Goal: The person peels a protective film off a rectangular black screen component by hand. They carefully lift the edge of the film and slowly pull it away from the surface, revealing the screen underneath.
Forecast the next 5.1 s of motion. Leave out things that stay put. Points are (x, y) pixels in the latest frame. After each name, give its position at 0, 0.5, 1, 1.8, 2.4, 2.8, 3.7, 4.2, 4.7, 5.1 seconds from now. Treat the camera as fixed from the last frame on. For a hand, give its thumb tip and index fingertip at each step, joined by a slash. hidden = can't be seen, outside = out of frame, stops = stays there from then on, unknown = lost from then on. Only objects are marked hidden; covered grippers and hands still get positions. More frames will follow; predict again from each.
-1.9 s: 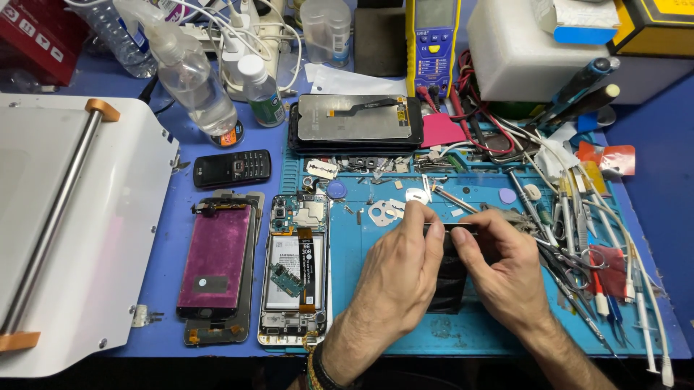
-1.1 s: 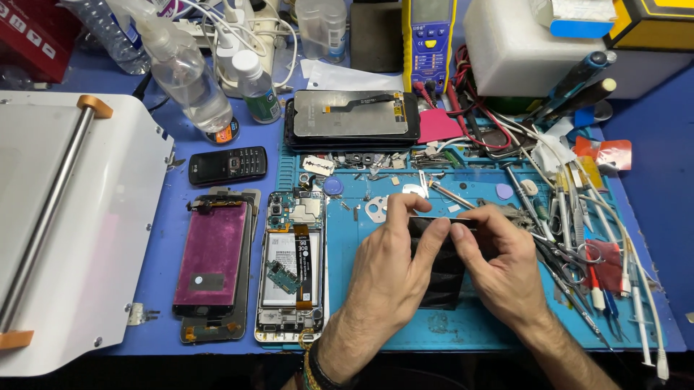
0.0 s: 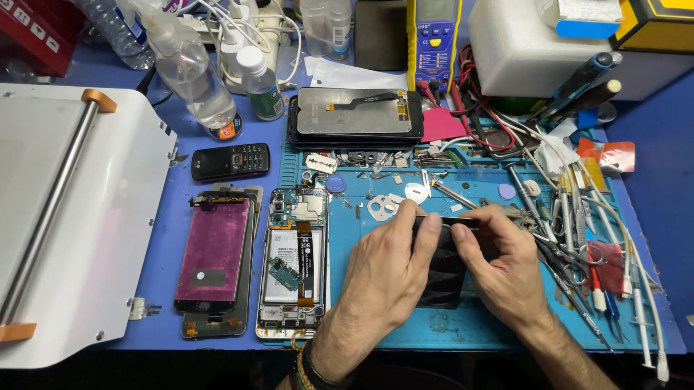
black screen panel with film: (446, 263) (443, 263) (443, 263) (440, 262) (436, 264) (432, 259) (431, 261) (431, 261) (431, 270) (434, 267)
left hand: (435, 223)/(419, 236) (419, 221)/(420, 234) (420, 221)/(422, 234) (432, 219)/(418, 222) (426, 221)/(416, 223) (405, 216)/(413, 224) (417, 222)/(412, 228) (411, 222)/(411, 223) (421, 227)/(418, 222) (423, 230)/(414, 227)
right hand: (456, 233)/(456, 230) (455, 234)/(455, 230) (454, 233)/(455, 230) (456, 233)/(456, 230) (453, 235)/(453, 229) (451, 235)/(451, 224) (450, 235)/(451, 226) (450, 233)/(439, 218) (457, 241)/(439, 225) (444, 242)/(448, 225)

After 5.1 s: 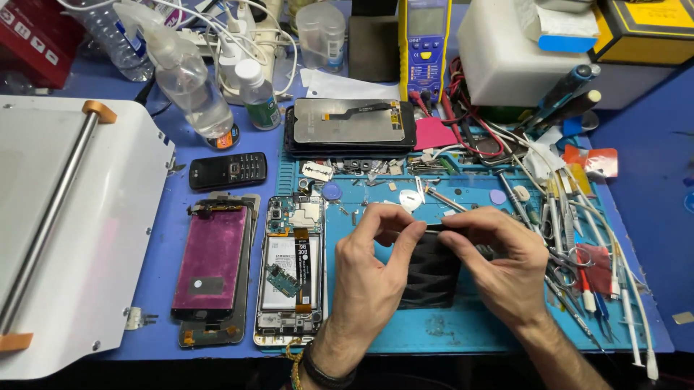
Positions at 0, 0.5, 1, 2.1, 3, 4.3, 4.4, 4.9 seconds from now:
left hand: (423, 231)/(413, 227) (409, 233)/(406, 228) (405, 232)/(401, 222) (402, 231)/(402, 229) (403, 226)/(402, 231) (408, 232)/(407, 223) (407, 234)/(408, 225) (407, 228)/(408, 234)
right hand: (443, 239)/(447, 223) (443, 241)/(449, 224) (435, 233)/(450, 222) (436, 237)/(454, 220) (438, 238)/(454, 221) (441, 227)/(454, 222) (433, 226)/(454, 223) (426, 235)/(456, 222)

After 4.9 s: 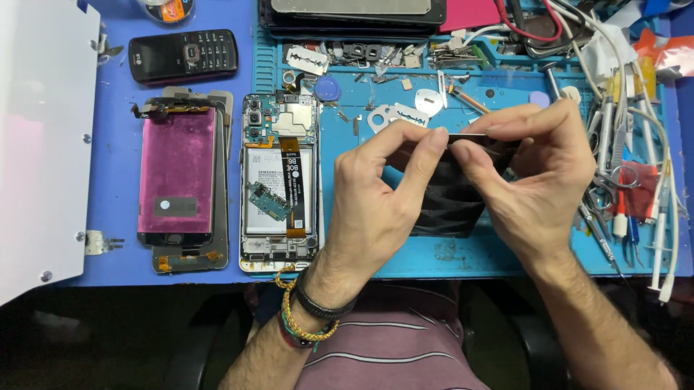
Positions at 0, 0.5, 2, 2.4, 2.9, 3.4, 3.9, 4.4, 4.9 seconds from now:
left hand: (442, 146)/(441, 152) (437, 169)/(443, 143) (440, 151)/(442, 133) (443, 160)/(447, 146) (428, 151)/(431, 134) (441, 154)/(436, 153) (437, 170)/(438, 151) (445, 157)/(442, 148) (459, 147)/(453, 150)
right hand: (459, 151)/(507, 137) (458, 145)/(501, 136) (462, 158)/(501, 128) (458, 154)/(504, 143) (450, 142)/(486, 123) (458, 159)/(492, 128) (455, 148)/(486, 128) (465, 153)/(488, 137) (473, 160)/(495, 135)

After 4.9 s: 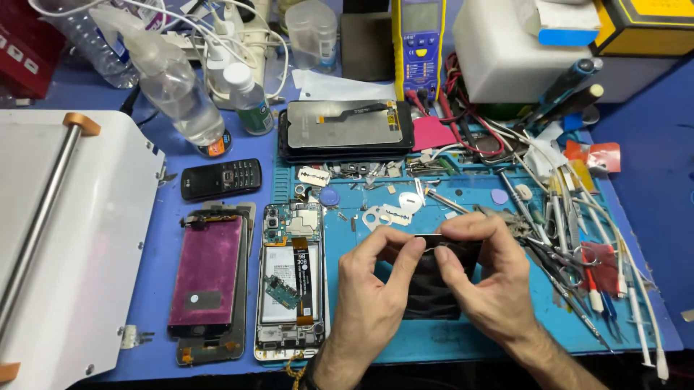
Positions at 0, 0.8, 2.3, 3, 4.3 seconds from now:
left hand: (423, 249)/(420, 250) (423, 251)/(422, 252) (417, 261)/(410, 251) (420, 265)/(415, 251) (427, 271)/(412, 252)
right hand: (442, 257)/(452, 237) (449, 260)/(455, 239) (437, 251)/(441, 236) (442, 261)/(437, 242) (450, 272)/(436, 246)

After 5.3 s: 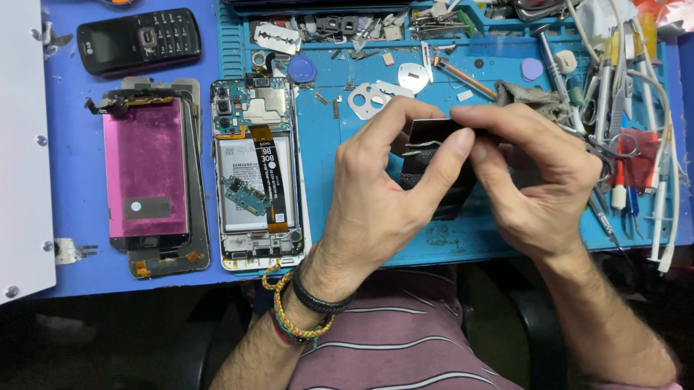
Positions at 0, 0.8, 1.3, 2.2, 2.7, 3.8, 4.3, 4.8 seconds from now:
right hand: (474, 147)/(464, 116) (484, 137)/(494, 104) (486, 132)/(496, 127) (506, 142)/(502, 123) (493, 141)/(497, 124) (495, 144)/(498, 129) (498, 142)/(501, 130) (495, 131)/(500, 122)

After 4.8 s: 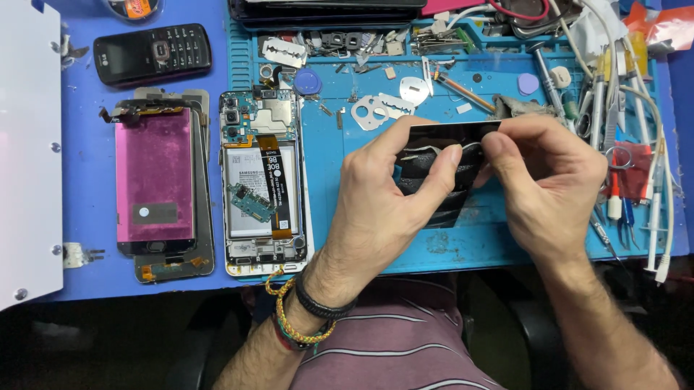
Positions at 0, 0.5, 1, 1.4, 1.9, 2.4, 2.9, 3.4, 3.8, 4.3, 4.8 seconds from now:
black screen panel with film: (458, 174) (458, 175) (458, 174) (459, 176) (458, 176) (457, 175) (457, 173) (447, 176) (447, 173) (434, 173) (439, 174)
left hand: (452, 159)/(446, 145) (452, 161)/(445, 144) (450, 161)/(444, 145) (452, 163)/(446, 145) (452, 164)/(446, 143) (449, 161)/(446, 145) (448, 158)/(430, 157) (439, 148)/(431, 143) (432, 154)/(427, 142) (414, 141)/(420, 138) (417, 164)/(419, 132)
right hand: (489, 144)/(494, 135) (488, 140)/(494, 138) (488, 143)/(488, 138) (490, 160)/(493, 137) (479, 168)/(488, 138) (471, 160)/(484, 136) (485, 161)/(483, 133) (460, 159)/(471, 137) (469, 158)/(474, 133) (444, 154)/(470, 115) (439, 146)/(460, 113)

